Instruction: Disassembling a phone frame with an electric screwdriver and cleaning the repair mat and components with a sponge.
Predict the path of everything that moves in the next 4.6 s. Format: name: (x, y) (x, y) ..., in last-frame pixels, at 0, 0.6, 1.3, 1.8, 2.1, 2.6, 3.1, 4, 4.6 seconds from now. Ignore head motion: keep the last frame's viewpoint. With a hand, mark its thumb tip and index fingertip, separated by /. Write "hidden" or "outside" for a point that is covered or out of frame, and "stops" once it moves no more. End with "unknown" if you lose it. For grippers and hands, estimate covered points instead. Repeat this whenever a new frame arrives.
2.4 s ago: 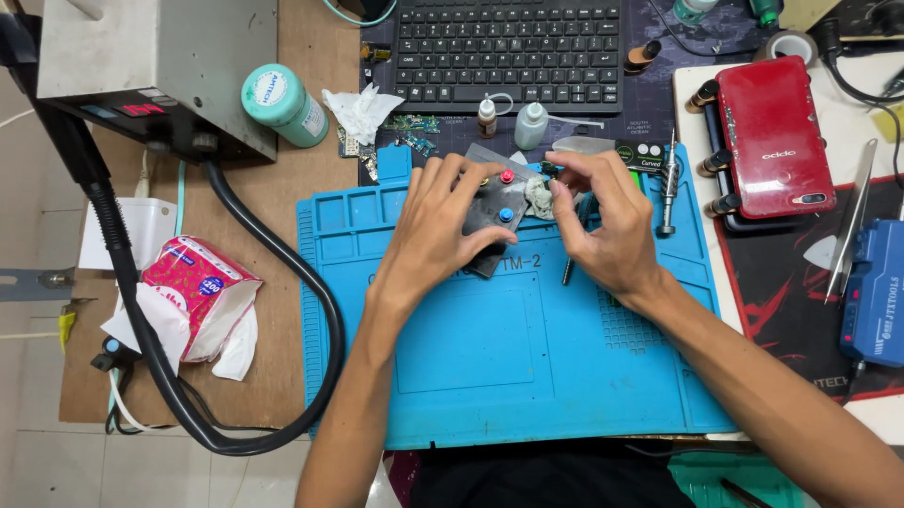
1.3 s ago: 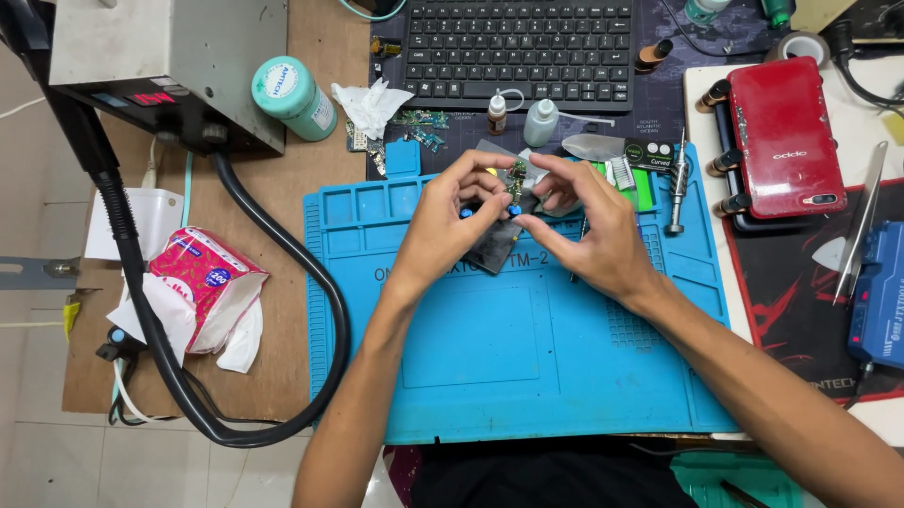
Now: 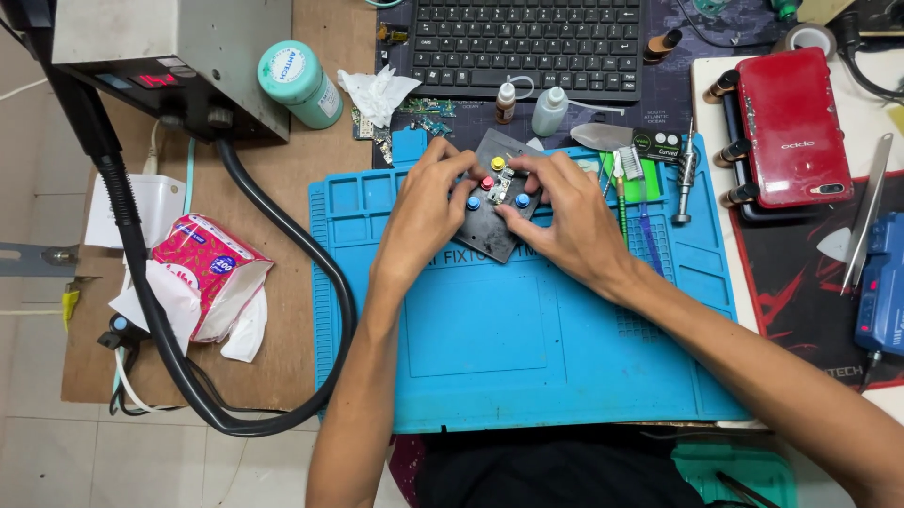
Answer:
left hand: (471, 181)/(484, 181) (462, 182)/(487, 185) (468, 184)/(493, 182) (471, 213)/(482, 194) (467, 206)/(477, 193) (476, 210)/(482, 198) (483, 212)/(497, 157) (490, 217)/(500, 155) (491, 221)/(500, 150)

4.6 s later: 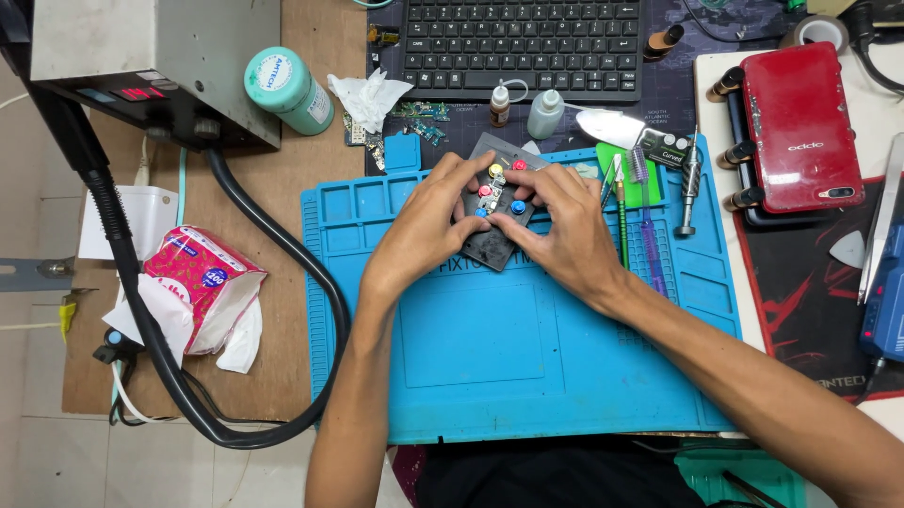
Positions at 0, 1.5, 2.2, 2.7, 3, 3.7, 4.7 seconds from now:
left hand: (485, 230)/(493, 157) (489, 225)/(497, 165) (489, 225)/(493, 173) stops
right hand: (494, 218)/(503, 175) (498, 216)/(500, 175) (496, 216)/(505, 159) (497, 218)/(499, 165) (502, 223)/(501, 162) (519, 210)/(516, 198) (503, 208)/(504, 194)

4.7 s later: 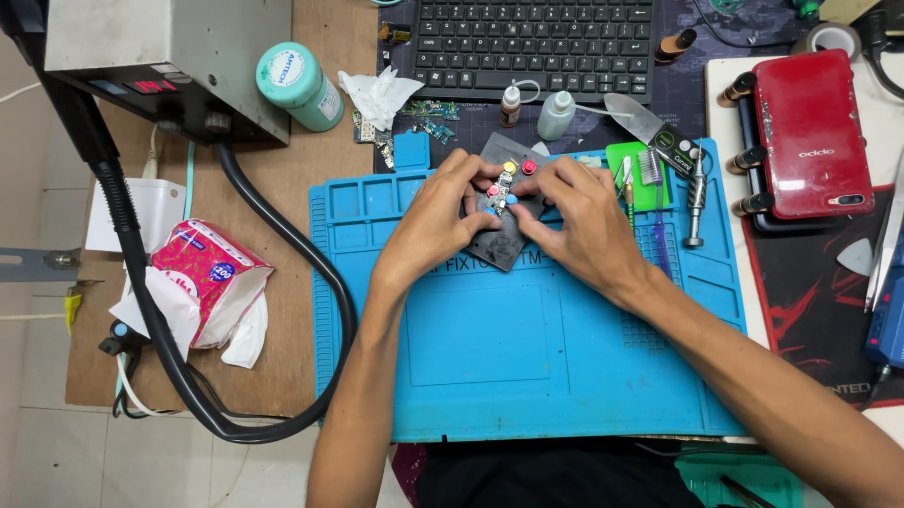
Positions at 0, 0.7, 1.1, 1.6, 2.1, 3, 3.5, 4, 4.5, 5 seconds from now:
right hand: (512, 208)/(514, 194) (514, 207)/(516, 195) (516, 202)/(517, 191) (516, 202)/(518, 188) (515, 200)/(516, 190) (518, 198)/(516, 193) (516, 197)/(514, 191) (517, 198)/(509, 161) stops

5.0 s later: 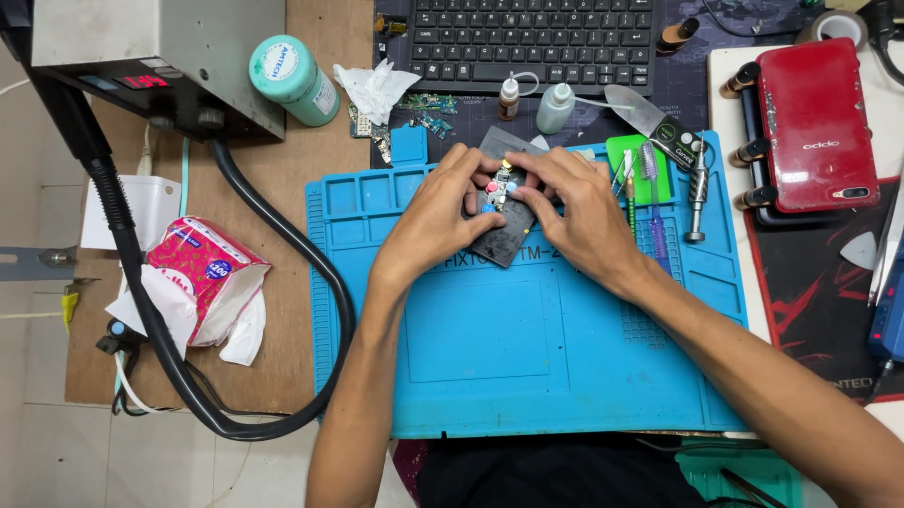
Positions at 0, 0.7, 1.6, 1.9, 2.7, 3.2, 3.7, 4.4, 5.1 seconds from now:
small phone circuit board: (500, 188) (499, 188) (499, 188) (499, 189) (499, 189) (501, 187) (502, 187) (500, 190) (510, 209)
blue magnetic pin: (489, 209) hidden hidden hidden hidden (496, 213) (496, 213) (494, 213) (512, 233)
blue magnetic pin: (511, 188) (511, 188) (511, 188) (511, 188) (511, 188) (511, 188) (511, 188) (510, 188) (521, 205)
left hand: (499, 224)/(498, 164) (505, 226)/(498, 165) (511, 228)/(498, 166) (510, 230)/(497, 164) (511, 217)/(502, 162) (496, 194)/(501, 161) (498, 187)/(503, 162) (478, 171)/(476, 142) (481, 180)/(487, 132)
right hand: (517, 193)/(506, 157) (515, 192)/(506, 159) (516, 192)/(507, 161) (516, 196)/(508, 161) (524, 183)/(518, 147) (523, 186)/(516, 149) (522, 187)/(516, 150) (555, 165)/(543, 151) (591, 148)/(577, 140)

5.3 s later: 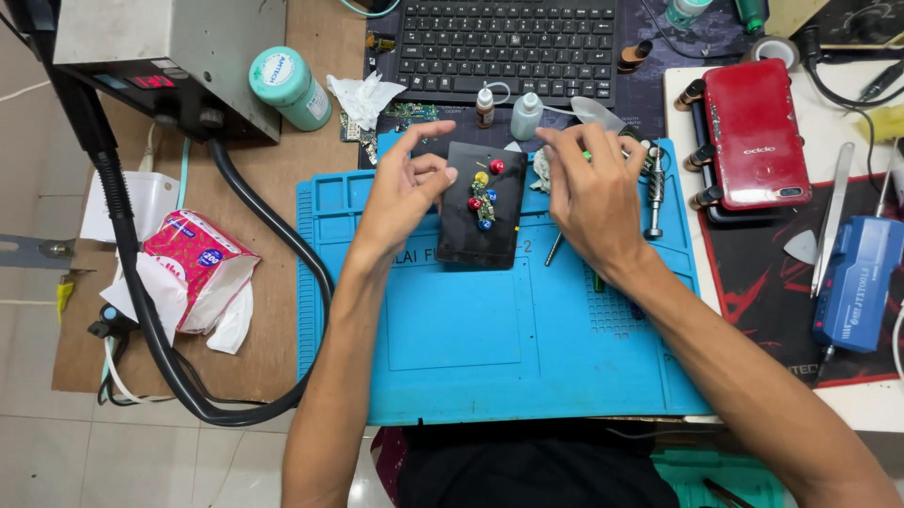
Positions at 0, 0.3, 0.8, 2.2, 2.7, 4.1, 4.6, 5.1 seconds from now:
black magnetic board holder plate: (482, 205) (459, 170) (454, 174) (460, 190) (464, 191) (468, 191) (478, 189) (459, 195)
small phone circuit board: (482, 200) (457, 172) (459, 172) (455, 192) (459, 192) (466, 188) (457, 191) (449, 195)
blue magnetic pin: (484, 224) (469, 193) (479, 179) (476, 185) (478, 186) (478, 183) (474, 185) (471, 186)
blue magnetic pin: (490, 195) (463, 163) (457, 160) (450, 182) (451, 183) hidden hidden (445, 187)
purple toothbrush: hidden hidden hidden hidden hidden (613, 195) (640, 204) (643, 243)
left hand: (454, 174)/(455, 124) (416, 158)/(405, 106) (419, 188)/(397, 135) (394, 201)/(406, 190) (429, 186)/(437, 188) (483, 239)/(490, 146) (496, 235)/(505, 151) (785, 139)/(812, 90)
right hand: (552, 146)/(539, 137) (518, 188)/(515, 148) (470, 243)/(503, 145) (493, 235)/(477, 157) (503, 229)/(502, 194) (613, 207)/(623, 201) (637, 205)/(653, 212) (819, 80)/(878, 21)

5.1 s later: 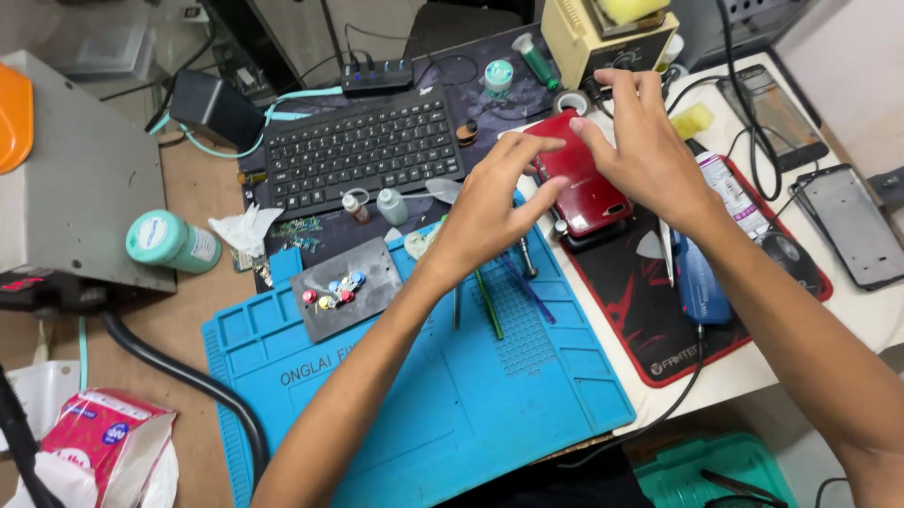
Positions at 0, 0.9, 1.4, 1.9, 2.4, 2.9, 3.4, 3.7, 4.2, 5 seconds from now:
black magnetic board holder plate: (347, 289) (347, 289) (347, 289) (347, 289) (347, 289) (347, 289) (349, 286) (351, 284) (314, 255) (299, 266)
small phone circuit board: (340, 292) (340, 292) (340, 292) (340, 292) (340, 292) (340, 290) (340, 287) (344, 285) (304, 255) (290, 266)
blue magnetic pin: (357, 278) (357, 278) (357, 278) (357, 278) (357, 278) (353, 278) (349, 279) (348, 279) (305, 251) (287, 265)
yellow sponge: (631, 8) (631, 8) (635, 1) (589, 36) (524, 102) (457, 195) (435, 292) (430, 294) (421, 252) (396, 252)
left hand: (565, 182)/(567, 142) (655, 29)/outside (629, 33)/outside (576, 36)/(568, 25) (512, 109)/(500, 93) (412, 235)/(407, 211) (349, 327)/(338, 260) (359, 327)/(344, 258) (329, 295)/(306, 228) (354, 306)/(358, 302)
right hand: (579, 129)/(598, 80) (678, 3)/outside outside (638, 35)/(624, 28) (543, 92)/(552, 94) (461, 193)/(436, 182) (378, 287)/(403, 293) (375, 285)/(402, 294) (406, 260)/(392, 211) (372, 262)/(362, 239)

